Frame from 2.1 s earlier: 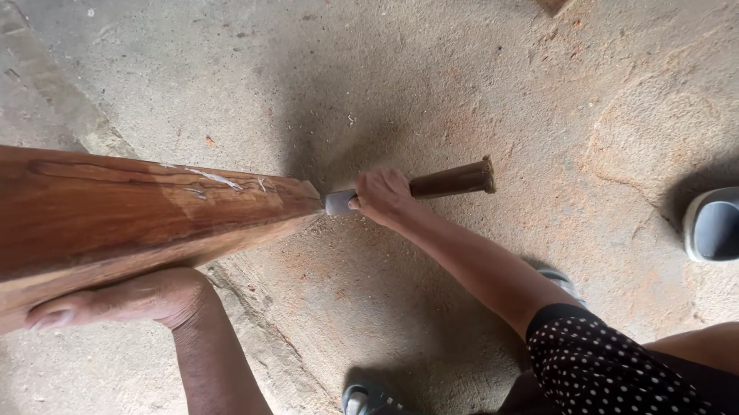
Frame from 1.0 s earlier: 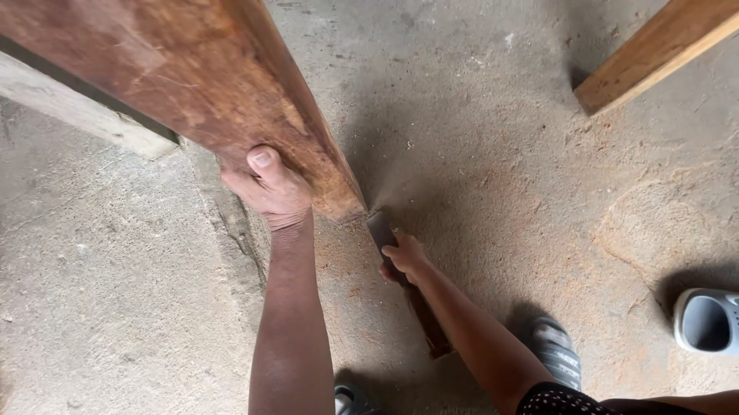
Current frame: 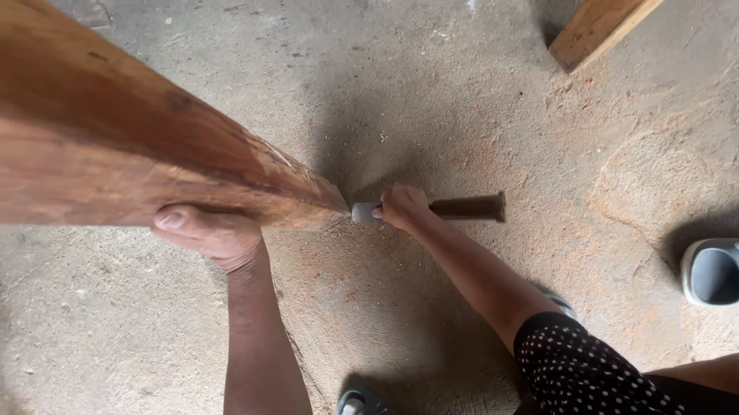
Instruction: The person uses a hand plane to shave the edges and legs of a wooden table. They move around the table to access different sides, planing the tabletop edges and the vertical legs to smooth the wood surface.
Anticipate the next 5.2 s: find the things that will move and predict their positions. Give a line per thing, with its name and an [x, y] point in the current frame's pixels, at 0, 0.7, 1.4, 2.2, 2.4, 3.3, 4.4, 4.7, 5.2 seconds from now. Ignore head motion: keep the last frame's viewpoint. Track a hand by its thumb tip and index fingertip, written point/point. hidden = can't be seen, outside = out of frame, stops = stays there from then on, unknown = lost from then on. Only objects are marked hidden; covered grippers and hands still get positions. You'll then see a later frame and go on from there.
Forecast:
wide chisel with wooden handle: [427, 210] [439, 199] [378, 294] [379, 301] [377, 281] [422, 247] [386, 296] [377, 287] [363, 315]
left hand: [171, 212]/[174, 178] [177, 192]/[174, 180] [181, 198]/[169, 158] [200, 197]/[164, 164] [201, 195]/[160, 163] [198, 195]/[175, 171] [339, 245]/[349, 249] [343, 244]/[356, 235] [321, 246]/[330, 233]
right hand: [373, 214]/[388, 210] [371, 206]/[384, 199] [352, 253]/[353, 259] [351, 254]/[353, 264] [354, 253]/[357, 264] [372, 232]/[381, 238] [361, 258]/[358, 265] [353, 251]/[352, 260] [331, 269]/[329, 278]

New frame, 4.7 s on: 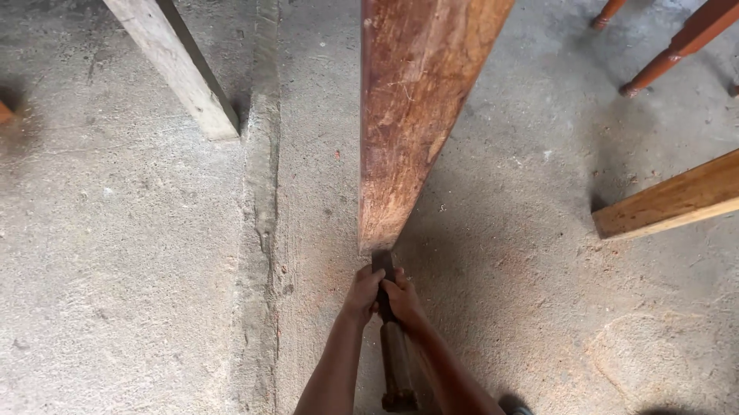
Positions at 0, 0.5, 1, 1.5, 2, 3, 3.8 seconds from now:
wide chisel with wooden handle: [389, 323] [393, 330] [414, 338] [397, 327] [430, 332] [381, 313] [357, 332]
left hand: [382, 270]/[394, 269] [390, 256]/[396, 250] [406, 234]/[415, 213] [392, 259]/[398, 257] [421, 239]/[423, 231] [380, 243]/[389, 251] [365, 255]/[374, 250]
right hand: [383, 281]/[377, 289] [388, 277]/[380, 285] [406, 269]/[391, 261] [388, 278]/[381, 290] [414, 266]/[403, 275] [370, 264]/[364, 269] [357, 276]/[349, 281]

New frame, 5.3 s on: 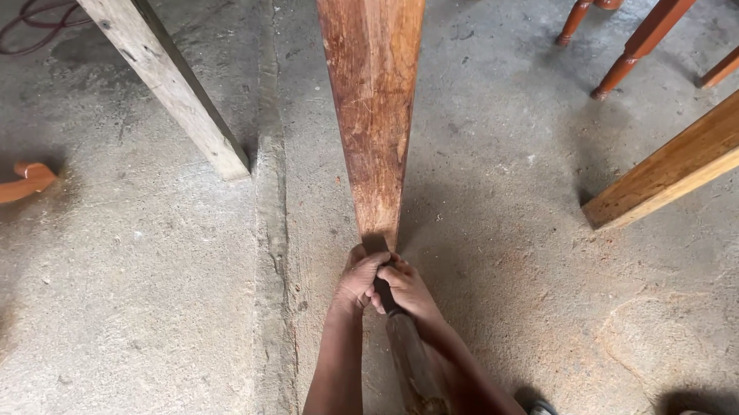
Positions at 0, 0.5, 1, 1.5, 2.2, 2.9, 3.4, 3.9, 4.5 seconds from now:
wide chisel with wooden handle: [397, 316] [391, 332] [376, 322] [371, 316] [390, 319] [375, 335] [387, 320] [387, 332] [396, 327]
left hand: [387, 252]/[392, 258] [382, 242]/[381, 220] [372, 258]/[378, 259] [362, 220]/[369, 205] [374, 254]/[385, 258] [363, 248]/[374, 232] [368, 244]/[377, 242] [371, 248]/[382, 234] [391, 265]/[397, 261]
right hand: [380, 272]/[374, 275] [377, 270]/[369, 275] [365, 278]/[361, 288] [358, 261]/[353, 248] [372, 277]/[367, 286] [363, 279]/[358, 274] [371, 271]/[366, 281] [372, 280]/[367, 277] [386, 284]/[381, 295]

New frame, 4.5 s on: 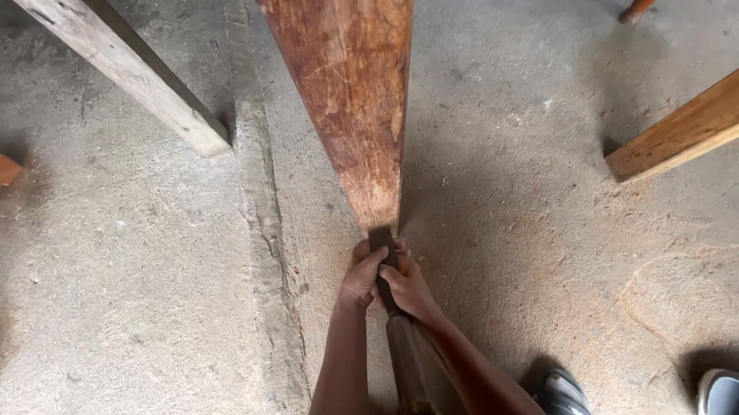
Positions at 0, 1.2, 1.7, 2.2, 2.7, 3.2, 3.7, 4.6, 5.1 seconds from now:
wide chisel with wooden handle: [395, 315] [392, 320] [405, 330] [412, 324] [412, 325] [404, 320] [402, 324] [414, 317] [434, 315]
left hand: [385, 248]/[392, 241] [368, 242]/[373, 232] [391, 263]/[397, 255] [402, 249]/[408, 239] [392, 263]/[398, 257] [388, 246]/[391, 240] [386, 259]/[392, 254] [391, 254]/[400, 251] [390, 236]/[396, 231]
right hand: [381, 269]/[376, 281] [367, 274]/[366, 284] [388, 284]/[384, 286] [397, 271]/[391, 277] [392, 280]/[389, 283] [385, 272]/[383, 277] [385, 280]/[382, 287] [393, 273]/[390, 271] [410, 265]/[405, 272]

